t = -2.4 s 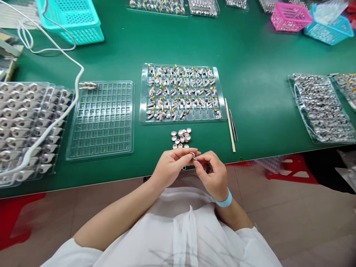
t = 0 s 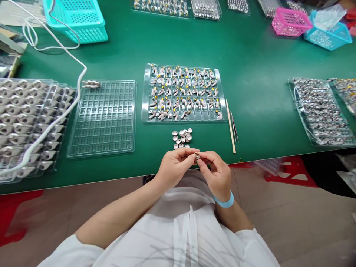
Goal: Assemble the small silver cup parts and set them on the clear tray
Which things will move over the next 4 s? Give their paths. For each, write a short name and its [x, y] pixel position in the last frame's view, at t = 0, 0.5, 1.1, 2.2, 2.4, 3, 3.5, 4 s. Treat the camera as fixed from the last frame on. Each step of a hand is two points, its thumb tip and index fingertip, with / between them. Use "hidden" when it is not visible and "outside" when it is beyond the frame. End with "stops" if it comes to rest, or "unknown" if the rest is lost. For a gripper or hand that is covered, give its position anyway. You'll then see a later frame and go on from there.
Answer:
small silver cup assembly: [197, 157] [199, 156] [200, 158] [202, 166] [201, 166] [203, 161] stops
left hand: [198, 156]/[200, 154] [197, 156]/[199, 154] [195, 158]/[199, 156] [194, 169]/[203, 165] [193, 165]/[202, 162] [196, 160]/[203, 159] stops
right hand: [201, 161]/[198, 156] [202, 161]/[201, 152] [201, 163]/[202, 158] [201, 171]/[204, 165] [201, 170]/[202, 164] [205, 163]/[204, 158] stops

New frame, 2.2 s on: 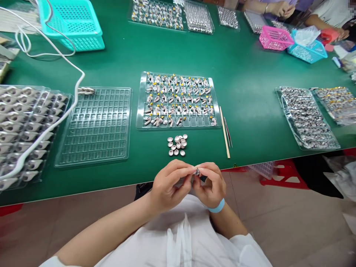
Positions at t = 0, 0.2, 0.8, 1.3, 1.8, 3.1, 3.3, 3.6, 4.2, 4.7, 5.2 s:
left hand: [188, 175]/[198, 172] [188, 172]/[197, 168] [191, 166]/[198, 165] [189, 166]/[195, 165] [190, 166]/[196, 166] [191, 167]/[195, 166] [192, 166]/[194, 166] [187, 167]/[192, 163] [189, 170]/[198, 166] [189, 166]/[195, 163] [188, 166]/[194, 163]
right hand: [196, 177]/[199, 172] [196, 176]/[197, 170] [199, 169]/[198, 164] [198, 171]/[197, 165] [199, 169]/[198, 165] [198, 173]/[197, 169] [200, 173]/[195, 172] [205, 162]/[201, 161] [198, 169]/[195, 166] [197, 170]/[197, 165] [195, 172]/[196, 167]

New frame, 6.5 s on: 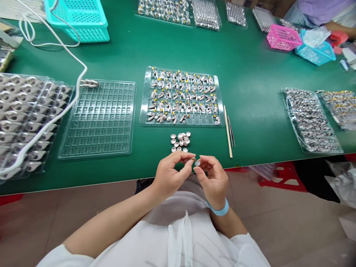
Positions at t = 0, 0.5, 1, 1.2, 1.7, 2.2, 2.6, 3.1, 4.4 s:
left hand: [191, 162]/[195, 159] [191, 161]/[194, 159] [194, 163]/[198, 160] [195, 163]/[200, 160] [195, 166]/[202, 161] [194, 166]/[200, 165] [191, 167]/[200, 167] [194, 167]/[197, 172] [196, 164]/[198, 168]
right hand: [197, 168]/[200, 159] [195, 167]/[198, 161] [199, 167]/[200, 159] [200, 165]/[201, 159] [202, 163]/[200, 160] [200, 166]/[199, 162] stops

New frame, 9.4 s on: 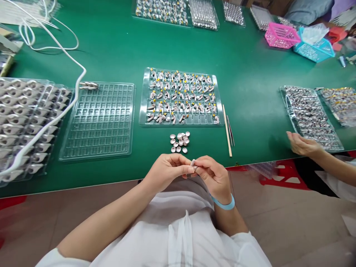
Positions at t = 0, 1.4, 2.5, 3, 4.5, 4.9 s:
left hand: [195, 170]/[192, 170] [197, 163]/[192, 166] [198, 164]/[194, 167] [199, 163]/[195, 166] [199, 157]/[198, 164] [199, 158]/[197, 164]
right hand: [199, 170]/[194, 165] [197, 167]/[196, 163] [199, 166]/[198, 161] [200, 165]/[200, 160] [203, 158]/[198, 157] [203, 160]/[199, 158]

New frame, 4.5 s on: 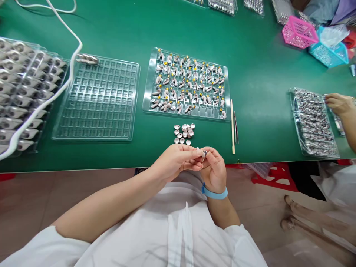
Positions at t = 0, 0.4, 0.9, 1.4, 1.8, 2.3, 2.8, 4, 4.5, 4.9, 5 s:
small silver cup assembly: [204, 155] [203, 154] [203, 158] [203, 160] [201, 161] [200, 161] [198, 158] [197, 164] [194, 163] stops
left hand: [206, 151]/[203, 158] [206, 152]/[202, 158] [207, 156]/[200, 161] [208, 160]/[200, 162] [206, 161]/[200, 163] [204, 160]/[198, 163] [202, 160]/[197, 161] [199, 168]/[196, 166] [198, 166]/[192, 160] [196, 167]/[192, 160] [195, 167]/[191, 159]
right hand: [209, 152]/[203, 151] [209, 155]/[204, 152] [206, 160]/[206, 155] [204, 163]/[206, 158] [203, 167]/[207, 160] [203, 167]/[203, 165] [203, 163]/[199, 164] [200, 167]/[198, 163] [198, 168]/[194, 164] stops

